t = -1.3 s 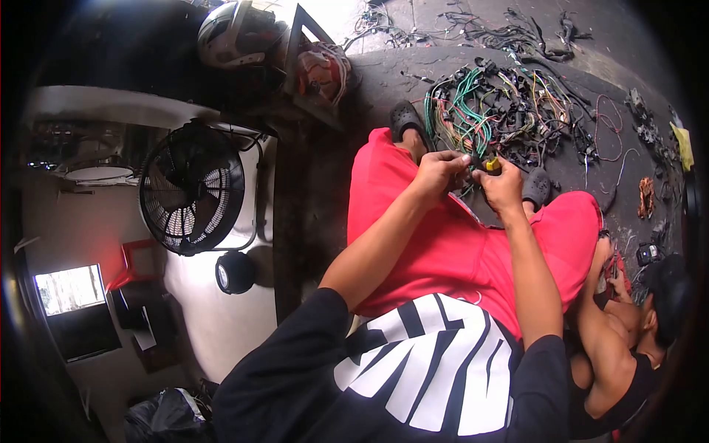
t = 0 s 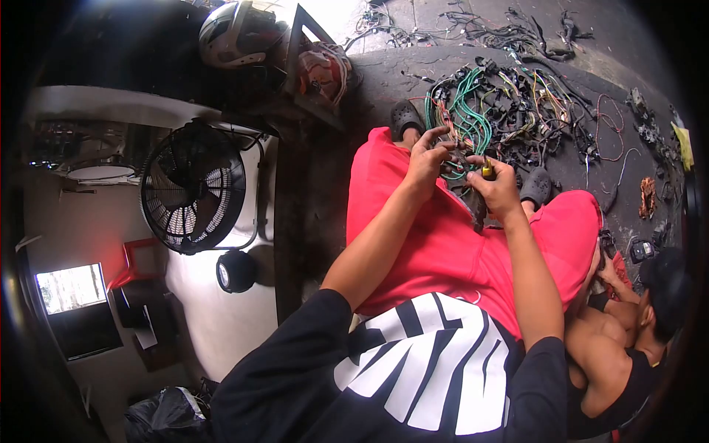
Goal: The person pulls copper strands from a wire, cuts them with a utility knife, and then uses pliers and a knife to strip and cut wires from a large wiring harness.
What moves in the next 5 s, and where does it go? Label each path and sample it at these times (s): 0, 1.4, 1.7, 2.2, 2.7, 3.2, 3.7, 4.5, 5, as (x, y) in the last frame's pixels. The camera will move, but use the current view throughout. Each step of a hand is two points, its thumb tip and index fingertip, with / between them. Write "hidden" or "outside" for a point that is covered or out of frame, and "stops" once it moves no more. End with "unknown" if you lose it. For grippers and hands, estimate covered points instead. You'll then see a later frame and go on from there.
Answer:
yellow and black utility knife: (487, 172) (486, 168) (465, 182) (487, 171) (498, 186) (498, 186) (526, 175) (499, 165) (491, 184)
left hand: (452, 154)/(448, 129) (459, 151)/(463, 148) (444, 141)/(450, 134) (448, 155)/(450, 157) (467, 152)/(468, 145) (468, 155)/(465, 157) (448, 149)/(440, 137) (473, 153)/(472, 147) (447, 134)/(448, 136)
right hand: (470, 174)/(468, 162) (473, 175)/(485, 165) (464, 184)/(463, 166) (472, 179)/(474, 157) (482, 168)/(479, 150) (483, 164)/(483, 162) (513, 156)/(514, 147) (479, 168)/(489, 162) (472, 178)/(474, 166)

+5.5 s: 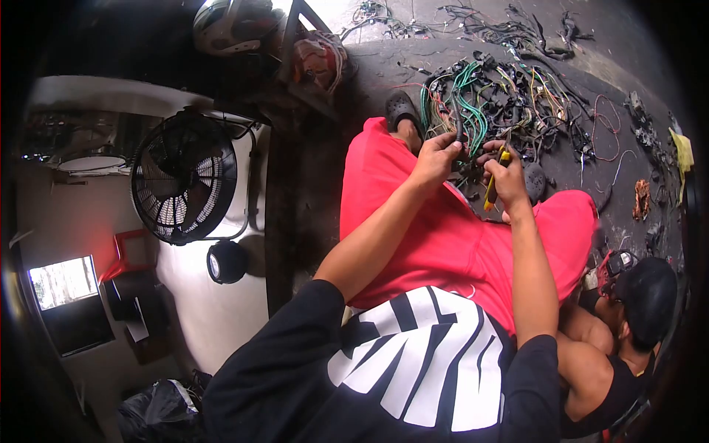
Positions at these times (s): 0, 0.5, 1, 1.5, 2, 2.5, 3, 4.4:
yellow and black utility knife: (497, 175) (494, 162) (482, 165) (499, 177) (495, 176) (513, 156) (508, 164) (529, 172)
left hand: (459, 142)/(466, 138) (468, 151)/(468, 150) (460, 144)/(463, 150) (458, 144)/(463, 151) (465, 145)/(475, 162) (475, 150)/(482, 153) (485, 169)/(484, 165) (463, 149)/(469, 135)
right hand: (485, 164)/(484, 149) (487, 168)/(497, 151) (478, 169)/(485, 161) (487, 151)/(486, 156) (487, 158)/(484, 157) (498, 149)/(496, 152) (490, 156)/(490, 159) (522, 146)/(519, 139)

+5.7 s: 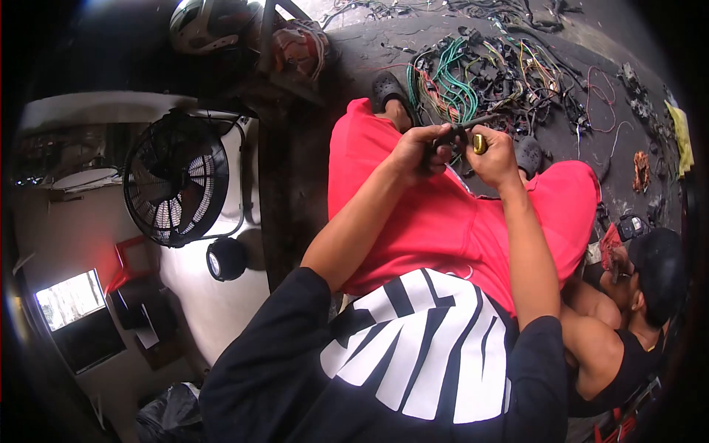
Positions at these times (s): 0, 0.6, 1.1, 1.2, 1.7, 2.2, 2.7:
yellow and black utility knife: (479, 143) (493, 137) (486, 149) (486, 147) (481, 138) (486, 139) (496, 137)
left hand: (444, 123)/(452, 139) (469, 151)/(467, 137) (460, 144)/(453, 139) (453, 135)/(446, 135) (439, 120)/(449, 134) (451, 127)/(462, 142) (472, 147)/(468, 125)
right hand: (467, 144)/(467, 140) (472, 128)/(471, 123) (466, 136)/(468, 139) (467, 133)/(467, 136) (465, 141)/(466, 133) (467, 136)/(465, 132) (474, 126)/(473, 124)

